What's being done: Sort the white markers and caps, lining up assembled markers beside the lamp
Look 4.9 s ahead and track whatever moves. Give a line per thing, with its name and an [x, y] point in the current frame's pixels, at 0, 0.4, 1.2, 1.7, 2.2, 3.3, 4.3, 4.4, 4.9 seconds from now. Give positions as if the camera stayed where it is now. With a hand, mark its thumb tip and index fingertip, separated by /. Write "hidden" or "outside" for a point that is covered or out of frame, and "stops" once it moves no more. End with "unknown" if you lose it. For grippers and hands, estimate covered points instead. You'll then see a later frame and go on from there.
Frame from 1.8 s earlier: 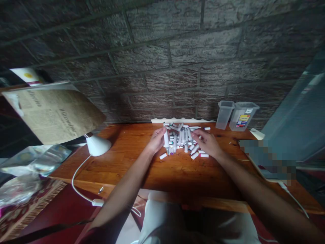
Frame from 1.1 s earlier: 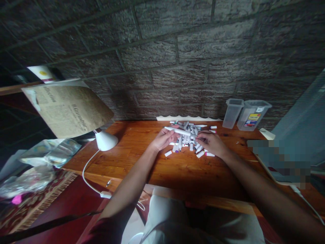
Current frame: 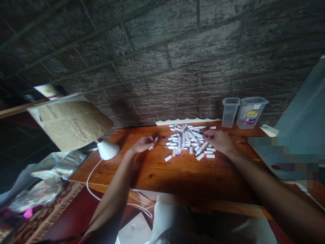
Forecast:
white marker: [153, 143] [148, 146] [146, 146] stops
white marker: hidden hidden [201, 136] [196, 141] [182, 136] [178, 137] hidden hidden hidden
left hand: [157, 144]/[153, 143] [152, 144]/[147, 146] [167, 136]/[165, 134] [197, 139]/[197, 140] [184, 132]/[185, 136] [180, 133]/[179, 133] [147, 144]/[145, 140] [144, 142]/[138, 138] [138, 141]/[131, 139]
right hand: [205, 138]/[203, 135] [205, 134]/[205, 132] [206, 132]/[206, 124] [202, 131]/[201, 126] [199, 137]/[198, 138] [200, 138]/[199, 139] [200, 136]/[201, 142] stops

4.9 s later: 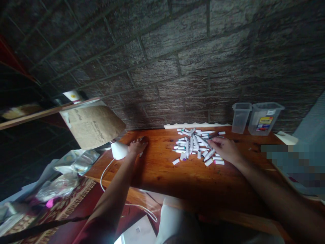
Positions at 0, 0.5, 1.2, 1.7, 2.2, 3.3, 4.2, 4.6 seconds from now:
white marker: hidden [148, 151] [154, 142] [153, 143] [146, 144] [144, 147] stops
white marker: hidden hidden hidden hidden hidden [207, 140] [168, 140] [156, 146]
left hand: [147, 143]/[141, 141] [153, 147]/[150, 146] [157, 144]/[152, 144] [153, 145]/[152, 144] [146, 146]/[146, 143] [202, 140]/[203, 140] [169, 138]/[168, 140] [155, 143]/[153, 145]
right hand: [209, 141]/[211, 148] [209, 142]/[211, 148] [208, 144]/[208, 145] [210, 146]/[207, 144] [212, 143]/[209, 140] [214, 133]/[213, 133] [209, 138]/[209, 142] [207, 142]/[208, 147]

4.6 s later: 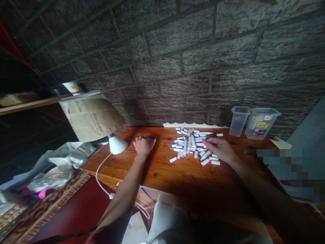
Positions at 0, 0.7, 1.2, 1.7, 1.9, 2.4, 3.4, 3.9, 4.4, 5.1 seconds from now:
white marker: [154, 142] [147, 141] [145, 140] [146, 139] [145, 139] [144, 143] stops
white marker: hidden hidden hidden hidden hidden hidden [172, 133] [156, 144] [150, 141] [147, 140]
left hand: [153, 140]/[150, 142] [148, 141]/[146, 138] [148, 141]/[144, 139] [147, 141]/[144, 139] [148, 140]/[144, 138] [173, 139]/[174, 142] [173, 131]/[173, 138] [160, 142]/[156, 144] [153, 140]/[149, 142] [149, 142]/[144, 139]
right hand: [204, 142]/[205, 147] [205, 141]/[206, 146] [203, 143]/[203, 144] [193, 148]/[193, 144] [197, 146]/[196, 144] [212, 135]/[209, 134] [209, 134]/[210, 144] [206, 137]/[209, 147] stops

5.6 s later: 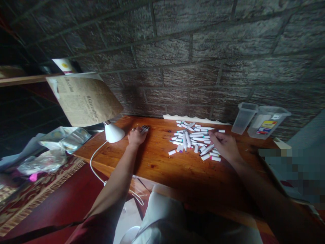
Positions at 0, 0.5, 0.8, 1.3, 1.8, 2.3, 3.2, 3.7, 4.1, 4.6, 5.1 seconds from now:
white marker: [184, 141] [184, 141] [185, 140] [183, 138] [194, 135] [180, 132] [149, 132] [147, 132] stops
left hand: [147, 132]/[142, 130] [161, 128]/[159, 128] [186, 135]/[180, 139] [188, 135]/[183, 139] [199, 136]/[197, 138] [183, 128]/[182, 131] [149, 133]/[147, 134] [147, 133]/[145, 131] [146, 133]/[144, 132] [146, 133]/[144, 132] [146, 134]/[143, 129]
right hand: [210, 133]/[211, 142] [208, 133]/[211, 144] [211, 133]/[213, 143] [211, 132]/[213, 144] [199, 141]/[203, 144] [200, 140]/[200, 142] [200, 140]/[199, 139] [198, 141]/[197, 141] [197, 141]/[197, 140] [197, 142]/[196, 142] [196, 144]/[195, 143]

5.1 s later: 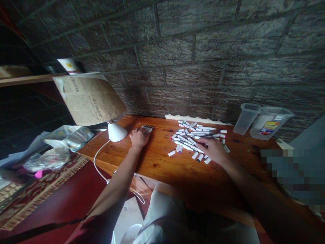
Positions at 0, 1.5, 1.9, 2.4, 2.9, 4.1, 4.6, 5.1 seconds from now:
white marker: hidden [199, 133] [198, 134] [153, 132] [151, 132] [148, 131] stops
left hand: [149, 133]/[146, 129] [165, 123]/[168, 127] [198, 132]/[198, 134] [154, 131]/[151, 133] [150, 133]/[146, 130] [148, 133]/[145, 131] stops
right hand: [198, 144]/[197, 143] [201, 138]/[199, 133] [200, 140]/[197, 136] [205, 137]/[202, 141] [206, 136]/[204, 140] [206, 136]/[204, 141] [199, 144]/[197, 144] [197, 149]/[195, 149]

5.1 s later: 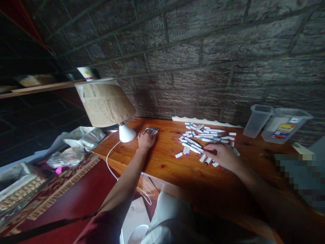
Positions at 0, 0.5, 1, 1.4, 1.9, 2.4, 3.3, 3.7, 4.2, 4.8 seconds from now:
white marker: hidden hidden [197, 146] [204, 139] [191, 135] [164, 132] [156, 134] stops
left hand: [155, 135]/[152, 131] [157, 133]/[153, 130] [166, 134]/[166, 133] [176, 133]/[177, 135] [193, 132]/[192, 136] [165, 134]/[161, 134] [157, 134]/[153, 134] stops
right hand: [205, 151]/[202, 151] [205, 151]/[202, 151] [206, 151]/[204, 148] [208, 141]/[206, 140] [207, 140]/[203, 139] [209, 140]/[206, 139] [213, 138]/[210, 139] stops

